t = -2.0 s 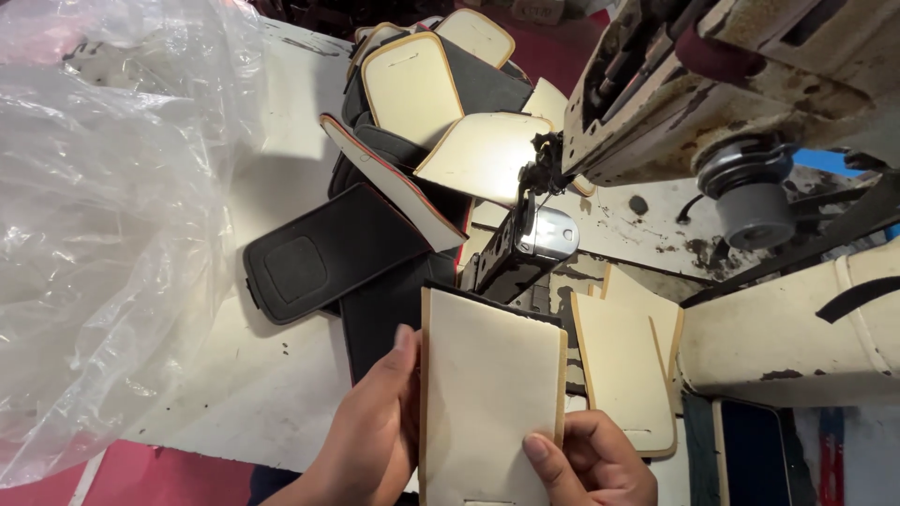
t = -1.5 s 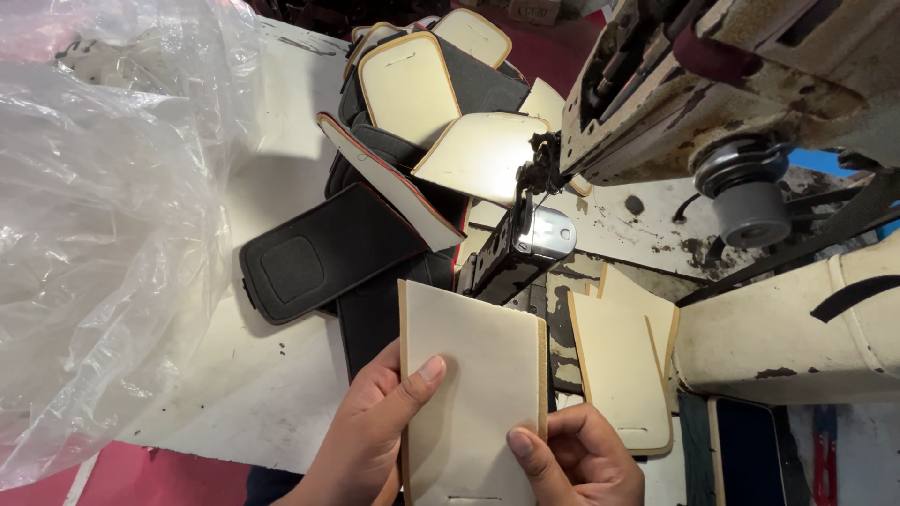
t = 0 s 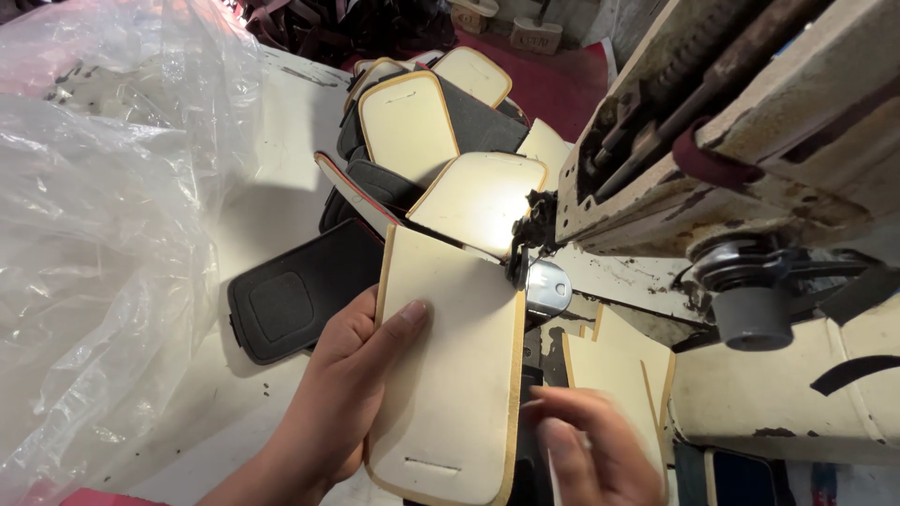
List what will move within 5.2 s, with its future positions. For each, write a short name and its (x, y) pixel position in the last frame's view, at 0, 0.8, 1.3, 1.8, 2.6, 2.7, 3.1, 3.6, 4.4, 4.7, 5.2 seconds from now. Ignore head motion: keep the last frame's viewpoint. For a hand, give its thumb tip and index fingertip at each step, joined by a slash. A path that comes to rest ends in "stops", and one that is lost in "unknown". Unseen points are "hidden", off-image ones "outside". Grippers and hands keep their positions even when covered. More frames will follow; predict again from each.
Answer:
cream panel with tan edge: (450, 368) (449, 354) (461, 330) (446, 332) (445, 325) (445, 327) (447, 320) (449, 309) (447, 276) (443, 265) (422, 255)
cream panel with black backing: (478, 197) (478, 197) (478, 197) (478, 197) (478, 197) (478, 197) (478, 197) (478, 197) (478, 197) (465, 163) (423, 154)
left hand: (416, 313)/(443, 308) (414, 295)/(440, 294) (425, 279)/(445, 275) (421, 367)/(443, 314) (428, 358)/(436, 311) (430, 356)/(435, 310) (422, 379)/(438, 340) (425, 362)/(446, 333) (432, 296)/(443, 277) (427, 278)/(440, 251) (419, 266)/(423, 246)

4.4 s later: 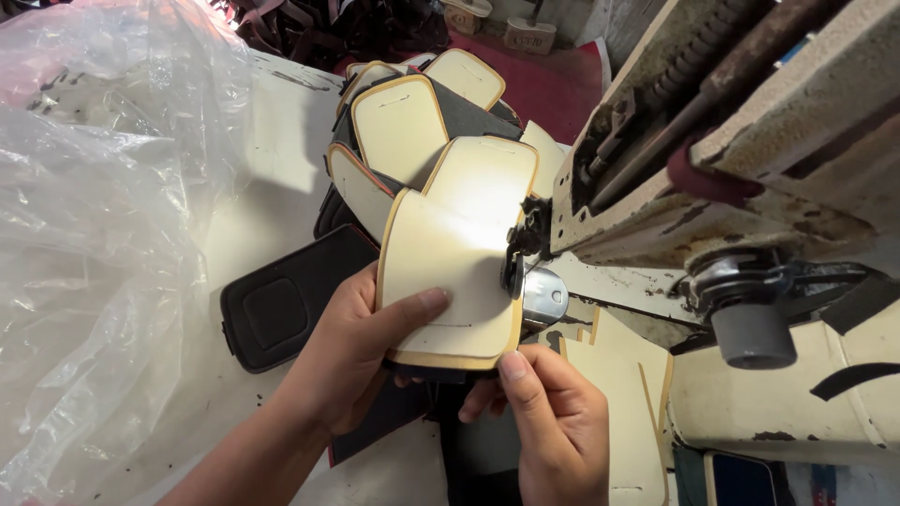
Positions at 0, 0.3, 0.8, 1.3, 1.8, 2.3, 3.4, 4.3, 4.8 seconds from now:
cream panel with tan edge: (450, 281) (447, 271) (427, 261) (426, 280) (427, 308) (422, 301) (420, 279) (413, 326) (419, 324)
cream panel with black backing: (482, 179) (470, 172) (430, 162) (425, 163) (392, 193) (358, 249) stops
left hand: (436, 301)/(446, 283) (431, 283)/(444, 257) (423, 272)/(428, 252) (417, 310)/(435, 295) (436, 343)/(453, 334) (461, 332)/(466, 317) (466, 278)/(456, 266) (434, 334)/(498, 384) (433, 335)/(501, 385)
right hand: (516, 364)/(479, 382) (505, 390)/(471, 397) (489, 459)/(477, 464) (479, 462)/(473, 466) (476, 463)/(472, 462) (472, 459)/(468, 459) (468, 464)/(470, 464) (481, 477)/(474, 484) unknown

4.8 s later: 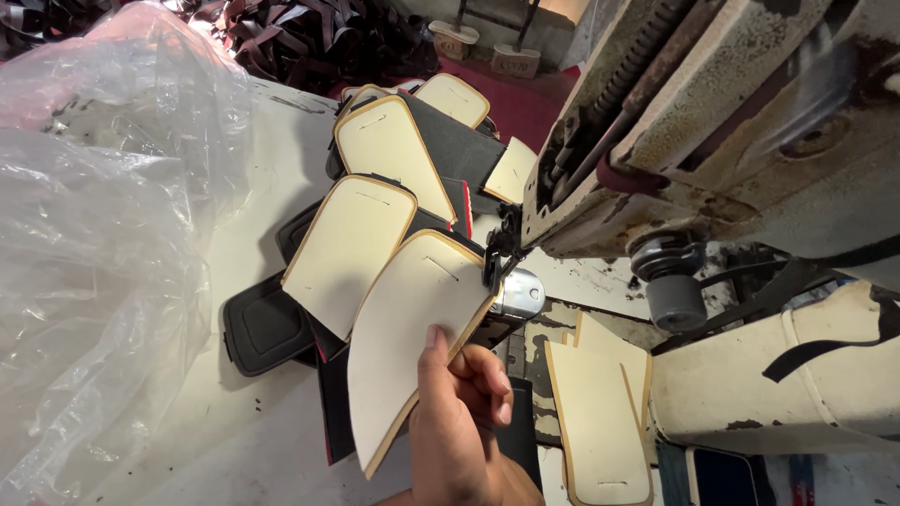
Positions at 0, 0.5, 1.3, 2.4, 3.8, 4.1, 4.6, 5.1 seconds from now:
cream panel with tan edge: (412, 326) (430, 324) (429, 357) (441, 371) (446, 370) (437, 356) (441, 338) (441, 312)
left hand: (426, 338)/(489, 385) (417, 402)/(402, 372) (427, 334)/(437, 292) (433, 375)/(456, 344) (432, 342)/(458, 332) (426, 390)/(414, 314) (428, 368)/(421, 298) (432, 330)/(422, 271)

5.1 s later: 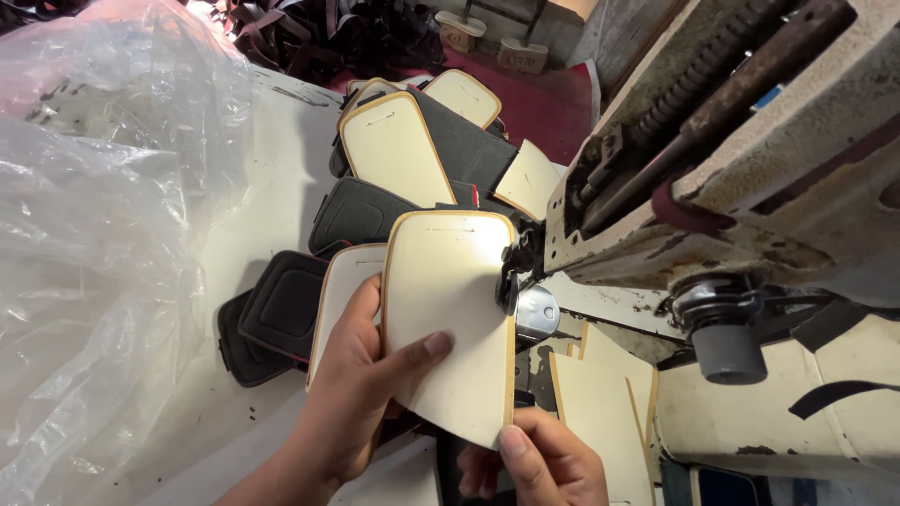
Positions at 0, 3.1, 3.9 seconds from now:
black padded panel: hidden (425, 450) (421, 396)
left hand: (441, 345)/(428, 279) (413, 457)/(403, 460) (413, 369)/(408, 364)
right hand: (510, 435)/(483, 439) outside/(836, 471) (498, 425)/(476, 435)

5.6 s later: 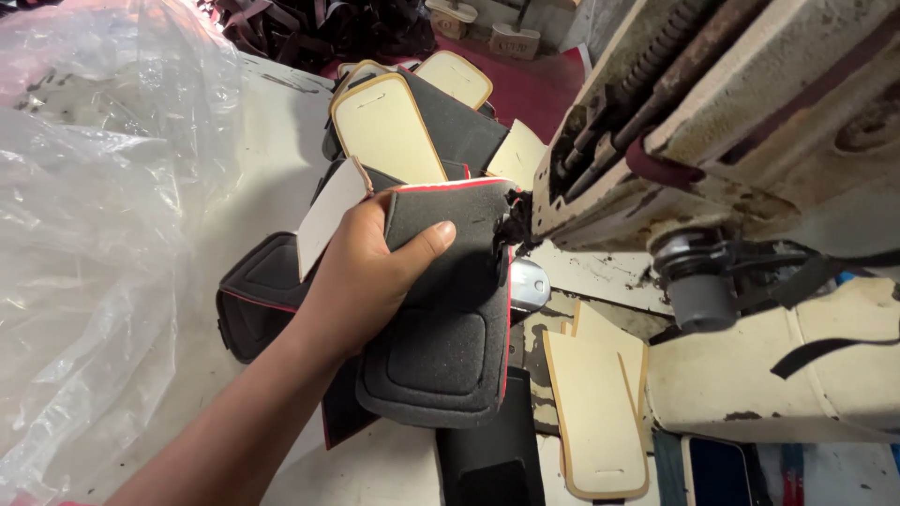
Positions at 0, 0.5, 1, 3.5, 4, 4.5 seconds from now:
black padded panel: (443, 302) (442, 297) (443, 291) (459, 194) (469, 143) (462, 169)
cream panel with black backing: (330, 214) (330, 214) (330, 214) (351, 160) (356, 115) (322, 150)
left hand: (436, 237)/(436, 220) (436, 233)/(437, 219) (420, 312)/(432, 285) (413, 246)/(434, 194) (413, 175)/(444, 152) (417, 289)/(446, 252)

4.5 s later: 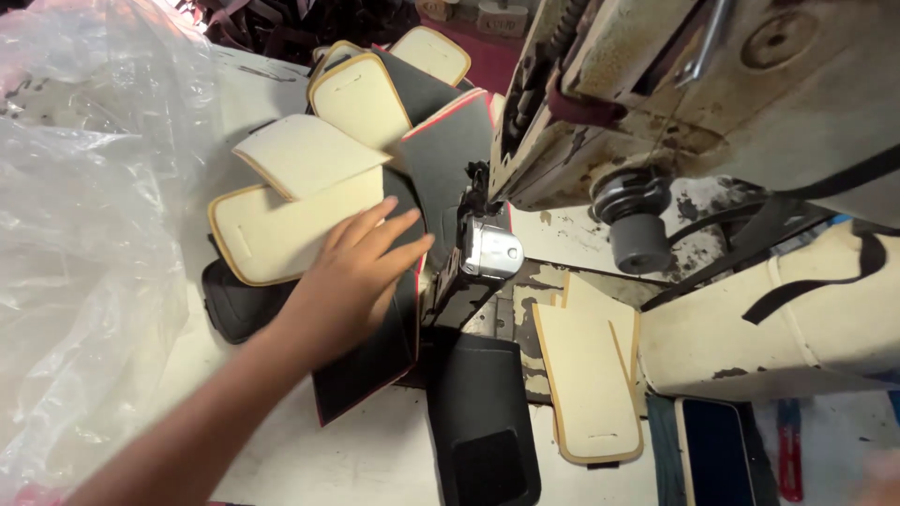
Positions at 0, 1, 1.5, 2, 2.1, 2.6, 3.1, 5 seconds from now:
cream panel with tan edge: (588, 382) (622, 393) (400, 418) (364, 408) (364, 406) (357, 394) (364, 355) (402, 288)
black padded panel: (481, 419) (449, 461) (459, 310) (463, 373) (463, 374) hidden hidden hidden
left hand: (395, 285)/(423, 245) (414, 480)/(450, 416) (373, 396)/(406, 352) (358, 396)/(390, 344) (355, 391)/(389, 343) (347, 372)/(387, 344) (344, 327)/(382, 310) (373, 252)/(391, 221)

